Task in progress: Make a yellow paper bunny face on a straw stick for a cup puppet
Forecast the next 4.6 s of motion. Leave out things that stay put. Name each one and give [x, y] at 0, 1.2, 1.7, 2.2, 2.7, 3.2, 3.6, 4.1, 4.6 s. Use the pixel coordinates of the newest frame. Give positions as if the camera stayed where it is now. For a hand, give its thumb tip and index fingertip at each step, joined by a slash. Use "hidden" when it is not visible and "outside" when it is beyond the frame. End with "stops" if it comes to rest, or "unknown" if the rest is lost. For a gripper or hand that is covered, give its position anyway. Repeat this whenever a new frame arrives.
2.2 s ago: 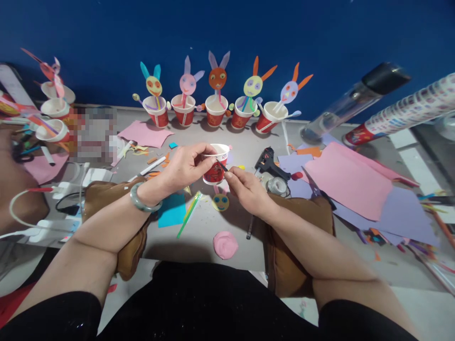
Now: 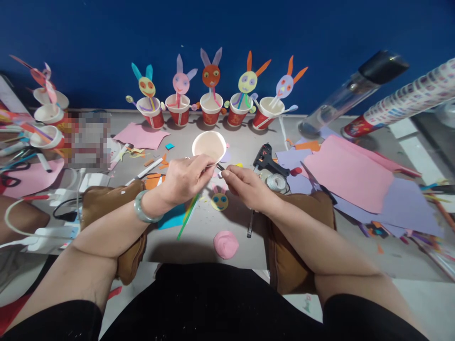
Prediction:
small black scissors: [221, 168] [226, 167] [235, 168] [232, 163] [228, 167] stops
left hand: [212, 166]/[212, 167] [213, 169]/[217, 165] [219, 182]/[209, 130] [221, 177]/[208, 142] [220, 178]/[209, 138] [221, 177]/[206, 136] stops
right hand: [219, 169]/[232, 184] [224, 172]/[233, 179] [231, 173]/[235, 183] [227, 169]/[236, 174] [228, 166]/[236, 182] [229, 166]/[237, 183] [227, 169]/[238, 177] [227, 166]/[234, 180] [227, 164]/[232, 182]

